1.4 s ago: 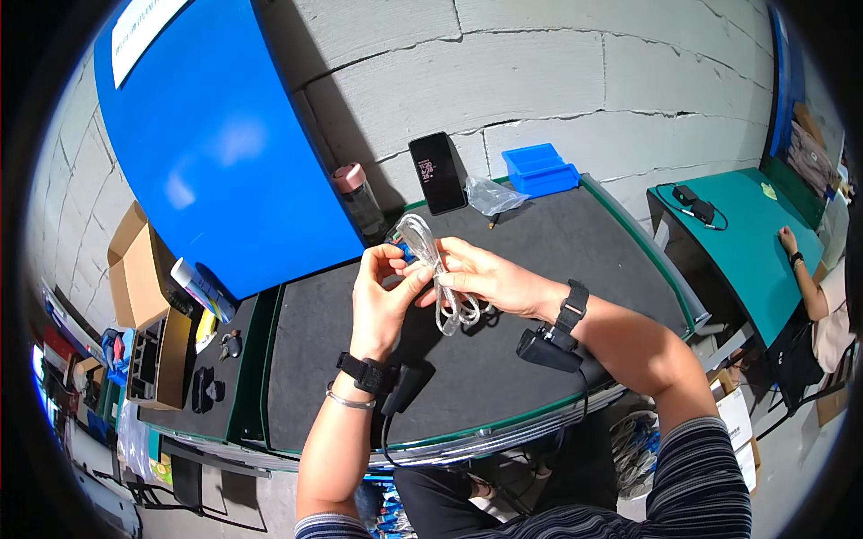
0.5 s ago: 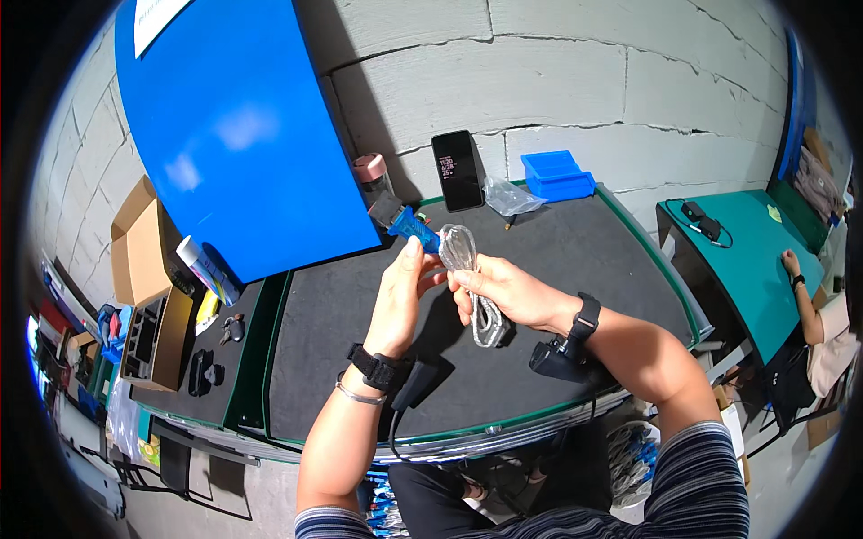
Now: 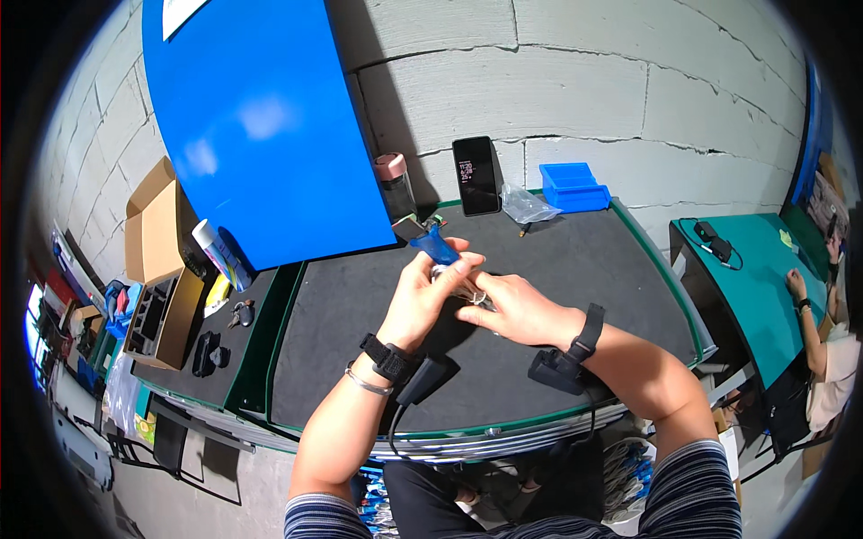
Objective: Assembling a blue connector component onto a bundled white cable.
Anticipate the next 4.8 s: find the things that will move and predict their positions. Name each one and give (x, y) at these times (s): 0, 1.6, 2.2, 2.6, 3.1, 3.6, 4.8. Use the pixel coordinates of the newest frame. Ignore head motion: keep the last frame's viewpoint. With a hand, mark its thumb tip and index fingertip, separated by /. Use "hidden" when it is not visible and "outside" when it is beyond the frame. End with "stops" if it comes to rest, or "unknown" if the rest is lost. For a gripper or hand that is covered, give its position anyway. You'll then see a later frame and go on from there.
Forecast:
bundled white cable with blue plug: (458, 279) outside outside outside hidden hidden hidden
left hand: (464, 262)/(464, 245) outside (379, 528)/(387, 531) (423, 534)/(424, 535) (377, 527)/(381, 526) (397, 482)/(403, 477) outside/(387, 527)
right hand: (465, 303)/(466, 283) (472, 327)/(469, 322) (483, 312)/(484, 307) (486, 304)/(487, 301) (612, 445)/(609, 441) (643, 488)/(641, 490) (599, 476)/(621, 483)

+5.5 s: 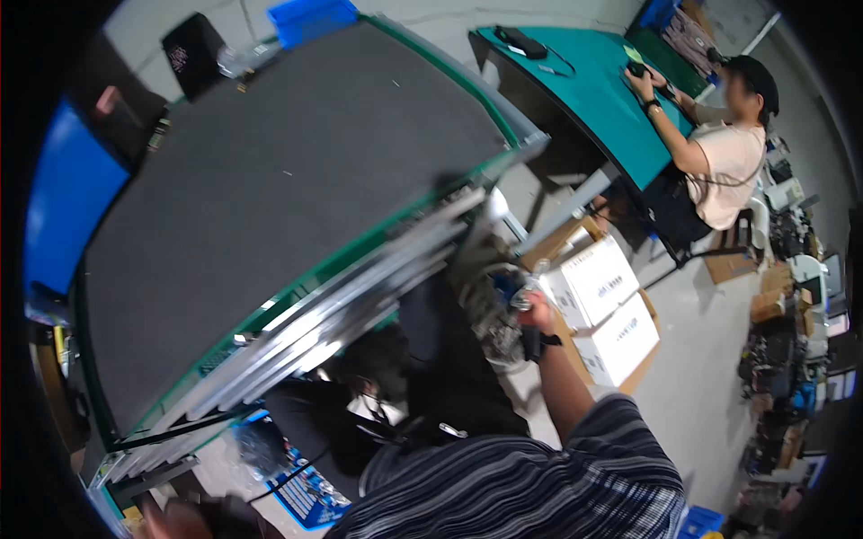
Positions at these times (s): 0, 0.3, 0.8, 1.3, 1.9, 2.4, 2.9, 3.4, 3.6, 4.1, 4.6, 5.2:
bundled white cable with blue plug: (519, 296) (594, 174) (169, 131) (184, 160) (205, 106) (194, 133) (196, 142) (187, 111) (185, 117) (186, 137) (179, 102) (182, 144)
small red and green terminal connector board: hidden (604, 76) (93, 132) (113, 115) (146, 137) (153, 153) (156, 163) (107, 149) (130, 149) (156, 156) (177, 29) (214, 20)
right hand: (526, 290)/(523, 289) (573, 205)/(583, 176) (164, 145)/(175, 144) (174, 165)/(178, 185) (222, 116)/(212, 94) (190, 156)/(183, 131) (186, 166)/(185, 154) (199, 120)/(175, 96) (198, 125)/(171, 102) (196, 139)/(170, 121) (167, 82)/(165, 58) (202, 63)/(184, 95)

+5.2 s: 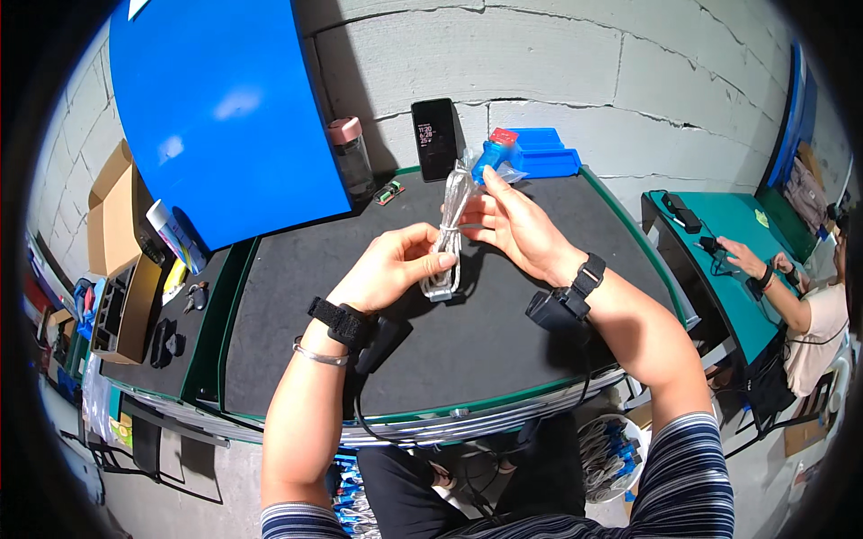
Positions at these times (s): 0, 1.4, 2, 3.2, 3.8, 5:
bundled white cable with blue plug: (450, 232) (459, 230) (471, 251) (465, 246) (471, 247) (487, 255)
small red and green terminal connector board: (503, 139) (563, 185) (513, 160) (536, 152) (532, 140) (469, 173)
left hand: (454, 260)/(449, 259) (433, 228)/(447, 230) (447, 247)/(444, 245) (442, 231)/(449, 234) (446, 230)/(455, 234) (458, 239)/(460, 247)
right hand: (488, 174)/(455, 187) (472, 194)/(472, 208) (462, 205)/(455, 219) (462, 201)/(461, 221) (468, 199)/(462, 219) (470, 205)/(458, 234)

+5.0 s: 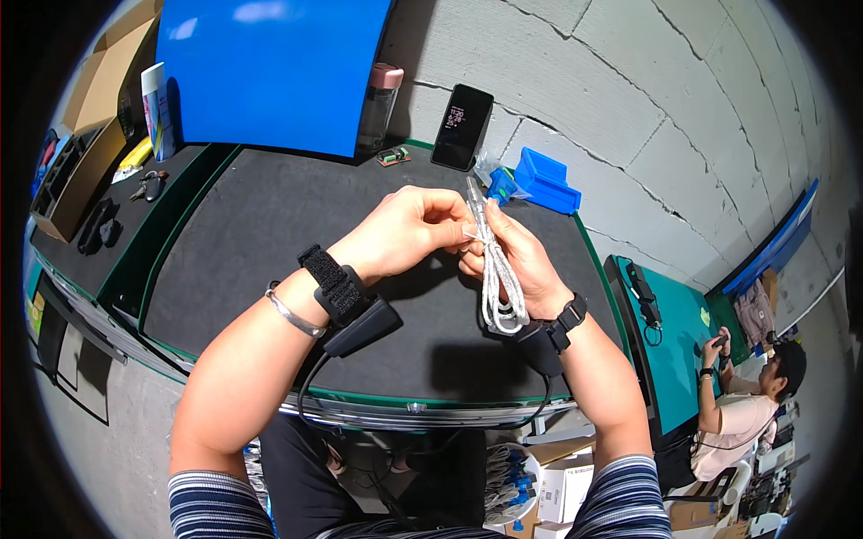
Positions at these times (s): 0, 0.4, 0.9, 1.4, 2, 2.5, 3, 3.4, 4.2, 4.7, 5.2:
small red and green terminal connector board: (508, 172) (512, 166) (558, 150) (576, 177) (537, 148) (565, 138) (542, 126) (555, 136) (551, 156) (539, 151) (520, 159)
left hand: (470, 229)/(467, 238) (472, 232)/(467, 238) (469, 235)/(462, 226) (464, 234)/(458, 225) (471, 238)/(468, 228) (476, 240)/(467, 236) (472, 238)/(463, 249) (469, 249)/(459, 257) (477, 233)/(472, 248) (476, 253)/(482, 213) (475, 247)/(483, 222)
right hand: (495, 202)/(472, 225) (491, 203)/(467, 221) (487, 204)/(478, 197) (521, 191)/(501, 204) (498, 208)/(473, 212) (480, 214)/(491, 195) (480, 209)/(481, 190) (491, 203)/(480, 198) (508, 193)/(489, 207) (501, 194)/(478, 202) (495, 200)/(465, 212)

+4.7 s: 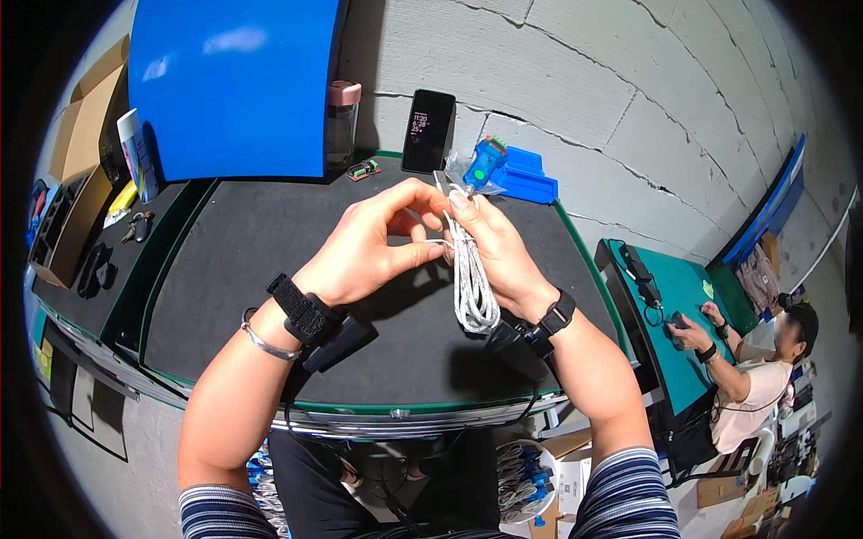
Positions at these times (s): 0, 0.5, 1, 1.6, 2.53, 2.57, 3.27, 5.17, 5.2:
small red and green terminal connector board: (494, 144) (475, 155) (487, 143) (501, 126) (502, 128) (502, 128) (504, 129) (512, 135) (510, 136)
left hand: (441, 255)/(443, 214) (439, 249)/(443, 224) (440, 249)/(439, 232) (437, 241)/(433, 226) (436, 246)/(435, 234) (437, 245)/(435, 233) (444, 248)/(434, 245) (425, 234)/(430, 222) (424, 233)/(429, 221)
right hand: (459, 194)/(440, 205) (454, 200)/(427, 216) (459, 196)/(442, 209) (453, 199)/(447, 203) stops

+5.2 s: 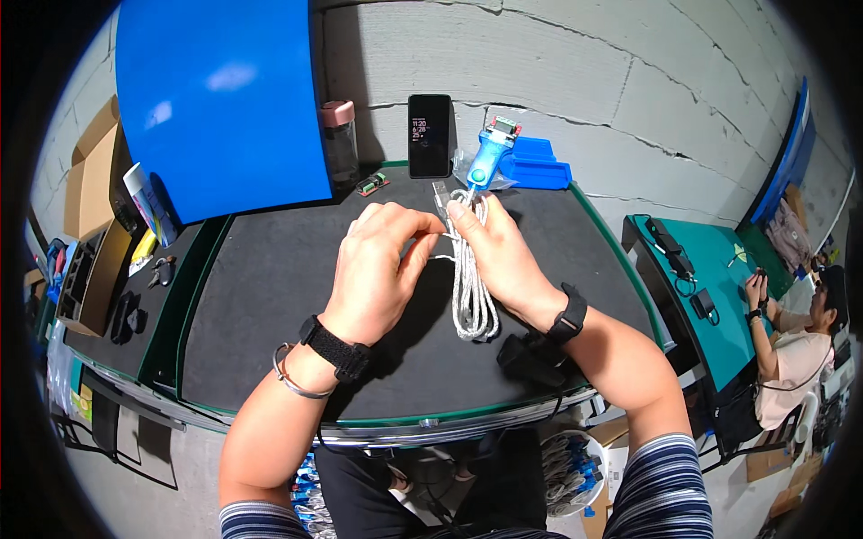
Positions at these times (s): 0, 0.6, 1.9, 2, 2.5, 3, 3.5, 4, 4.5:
bundled white cable with blue plug: (468, 263) (468, 262) (470, 269) (469, 270) (463, 269) (468, 270) (470, 264) (491, 253) (489, 269)
small red and green terminal connector board: (504, 128) (507, 132) (488, 131) (480, 132) (480, 142) (474, 142) (483, 138) (474, 163) (447, 170)
left hand: (431, 242)/(434, 229) (443, 252)/(436, 242) (454, 266)/(447, 250) (451, 262)/(445, 249) (435, 239)/(424, 237) (435, 236)/(424, 236) (438, 233)/(431, 243) (452, 252)/(457, 216) (453, 264)/(453, 241)
right hand: (455, 206)/(455, 218) (461, 200)/(455, 213) (445, 212)/(452, 216) (443, 216)/(452, 215) (444, 213)/(449, 218) (447, 212)/(448, 215) (453, 210)/(455, 210) (470, 199)/(458, 213) (457, 215)/(440, 229)

